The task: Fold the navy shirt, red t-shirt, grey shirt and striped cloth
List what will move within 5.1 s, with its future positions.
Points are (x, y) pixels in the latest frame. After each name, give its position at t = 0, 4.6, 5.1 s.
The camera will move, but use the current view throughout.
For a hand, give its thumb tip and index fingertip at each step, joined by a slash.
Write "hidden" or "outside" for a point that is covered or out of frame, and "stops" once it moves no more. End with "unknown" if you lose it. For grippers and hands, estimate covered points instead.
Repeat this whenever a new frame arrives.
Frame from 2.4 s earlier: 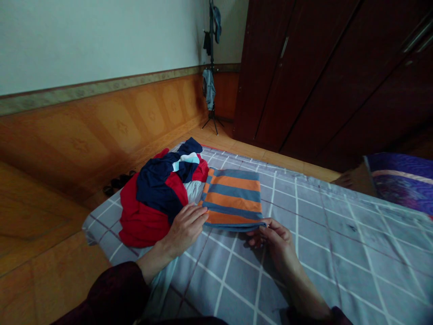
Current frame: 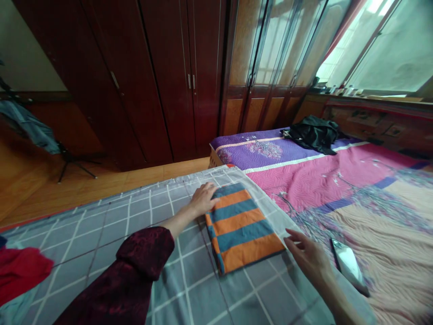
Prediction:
orange and grey striped cloth: (241, 226) (171, 217) (171, 217)
navy shirt with light blue trim: (3, 242) hidden (76, 254)
left hand: (219, 201)/(221, 190) outside outside

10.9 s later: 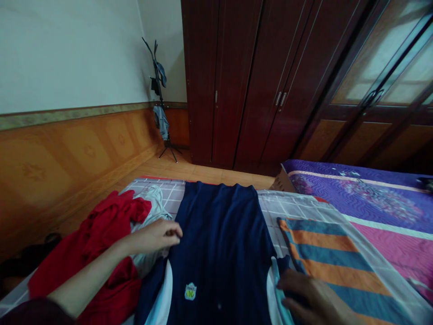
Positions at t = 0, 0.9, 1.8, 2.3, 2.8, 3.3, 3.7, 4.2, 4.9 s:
navy shirt with light blue trim: (220, 257) (217, 226) (217, 227) (217, 228) (218, 229) (220, 227) (219, 231) (217, 242) (219, 254)
left hand: (176, 241)/(183, 241) (192, 183)/(189, 182) (187, 184)/(186, 183) (186, 184)/(184, 183) (185, 184)/(183, 184) (189, 182)/(188, 179) (202, 194)/(200, 186) (203, 193)/(200, 185) (200, 208)/(200, 196)

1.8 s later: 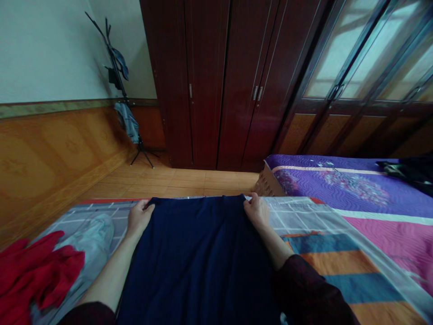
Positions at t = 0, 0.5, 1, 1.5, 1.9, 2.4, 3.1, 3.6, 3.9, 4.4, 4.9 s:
navy shirt with light blue trim: (200, 266) (199, 266) (202, 268) (203, 268) (202, 273) (200, 289) outside outside outside outside outside
left hand: (154, 204)/(153, 201) (153, 203)/(151, 202) (151, 204)/(150, 203) (156, 202)/(155, 197) (177, 215)/(174, 202) (177, 214)/(174, 201) (172, 242)/(172, 220) outside outside outside outside
right hand: (247, 200)/(247, 197) (248, 200)/(247, 203) (250, 199)/(251, 203) (247, 200)/(248, 199) (244, 206)/(241, 203) (282, 256)/(278, 256) (287, 271)/(283, 274) (277, 284)/(269, 281) (269, 289)/(284, 307) (265, 291)/(280, 305) (264, 292)/(282, 304)

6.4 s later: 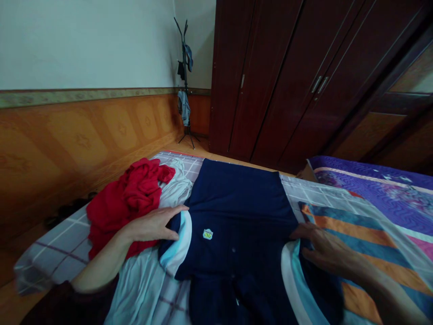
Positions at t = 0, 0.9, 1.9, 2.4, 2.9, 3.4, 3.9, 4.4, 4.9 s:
navy shirt with light blue trim: (237, 230) (232, 242) (230, 233) (229, 232) (229, 230) (230, 230) (231, 229) (233, 227) (233, 221)
left hand: (176, 234)/(190, 209) (207, 307)/(217, 322) outside outside outside outside outside outside (311, 316)/(314, 270)
right hand: (308, 245)/(292, 239) (333, 305)/(334, 308) (366, 301)/(366, 318) (347, 277)/(355, 278) (343, 261)/(343, 266) (346, 258)/(340, 263) (319, 250)/(319, 258) (336, 267)/(346, 266) (349, 301)/(352, 303)

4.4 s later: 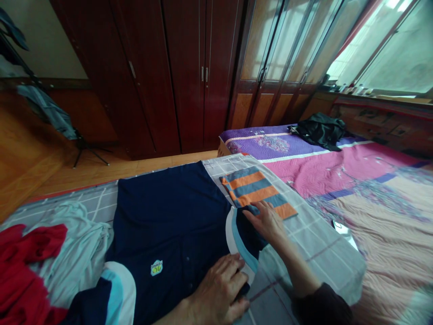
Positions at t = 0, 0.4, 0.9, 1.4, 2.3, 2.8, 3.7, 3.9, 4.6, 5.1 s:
navy shirt with light blue trim: (175, 239) (175, 230) (189, 227) (191, 226) (175, 242) (170, 239) (172, 241) (168, 239) stops
left hand: (248, 305)/(250, 284) (237, 266)/(234, 228) (206, 174)/(201, 168) (211, 173)/(207, 162) (229, 254)/(231, 238) (207, 230)/(201, 216) (208, 259)/(222, 249) (203, 241)/(209, 247) (197, 227)/(197, 229) (206, 237)/(215, 229)
right hand: (245, 212)/(249, 207) (255, 227)/(257, 225) (256, 231)/(257, 227) (260, 227)/(263, 223) (258, 225)/(261, 233) (220, 209)/(218, 211) (222, 206)/(221, 204) (220, 205)/(221, 204) stops

